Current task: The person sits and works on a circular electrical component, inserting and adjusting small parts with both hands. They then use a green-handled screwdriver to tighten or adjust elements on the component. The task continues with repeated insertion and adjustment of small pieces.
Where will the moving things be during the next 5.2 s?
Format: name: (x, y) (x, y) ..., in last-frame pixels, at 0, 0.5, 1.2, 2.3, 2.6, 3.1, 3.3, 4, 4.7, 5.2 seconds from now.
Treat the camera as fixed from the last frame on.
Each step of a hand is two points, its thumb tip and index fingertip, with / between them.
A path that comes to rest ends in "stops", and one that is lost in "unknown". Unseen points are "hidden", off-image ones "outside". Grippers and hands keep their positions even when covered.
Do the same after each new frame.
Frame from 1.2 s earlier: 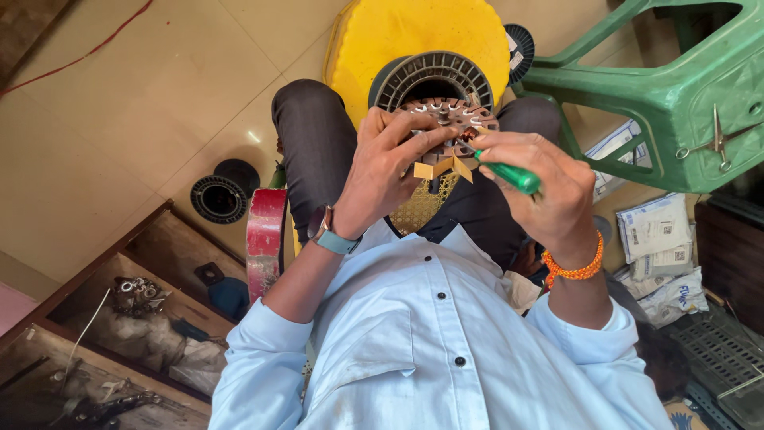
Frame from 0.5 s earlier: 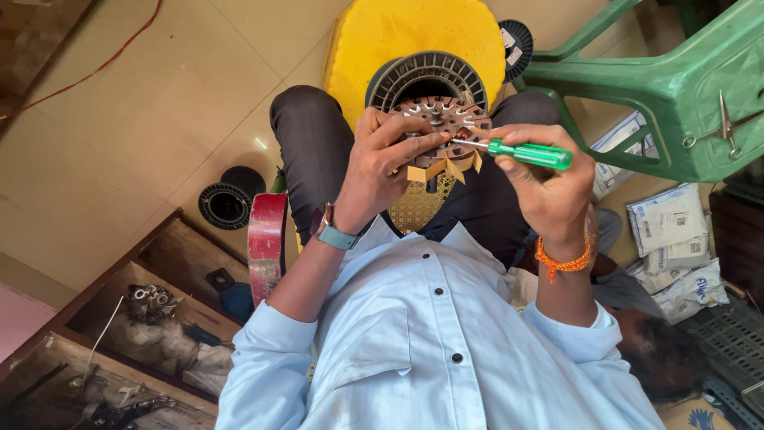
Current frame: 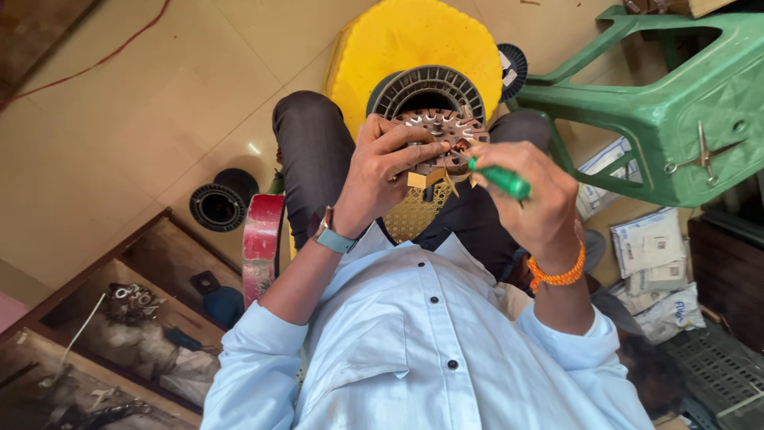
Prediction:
circular motor stator with shaft and paper inserts: (438, 142) (439, 142) (440, 147) (465, 161) (469, 160) (456, 161) (446, 161) (440, 139) (436, 95) (441, 106)
green-handled screwdriver: (492, 174) (508, 153) (532, 179) (575, 273) (570, 271) (547, 278) (524, 275) (519, 206) (537, 143) (521, 122)
left hand: (404, 167)/(446, 142) (408, 167)/(446, 143) (404, 175)/(444, 143) (453, 189)/(485, 150) (472, 180)/(497, 160) (457, 193)/(478, 125) (431, 183)/(452, 124) (427, 138)/(448, 97) (437, 105)/(431, 86) (447, 117)/(443, 95)
right hand: (474, 169)/(486, 156) (491, 155)/(506, 142) (512, 183)/(531, 164) (572, 277)/(575, 261) (566, 274)/(570, 258) (543, 281)/(548, 267) (520, 277)/(523, 264) (512, 209)/(523, 196) (526, 147)/(539, 132) (512, 127)/(522, 110)

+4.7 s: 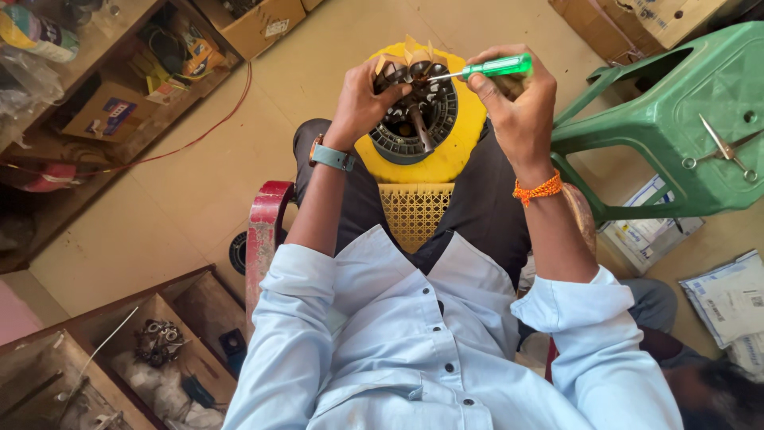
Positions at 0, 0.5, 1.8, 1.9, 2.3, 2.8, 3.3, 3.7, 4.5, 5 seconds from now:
green-handled screwdriver: (481, 69) (466, 58) (460, 47) (458, 46) (457, 82) (443, 65) (461, 57) (467, 76) (462, 72) (471, 83)
left hand: (410, 85)/(403, 69) (417, 87)/(409, 67) (418, 96)/(412, 69) stops
right hand: (472, 73)/(480, 60) (459, 64)/(464, 50) (450, 61)/(453, 48) (448, 63)/(450, 49) (443, 87)/(448, 74) (430, 68)/(437, 57) (450, 60)/(453, 52) (459, 81)/(463, 71) (448, 71)/(454, 61) (469, 86)/(474, 76)

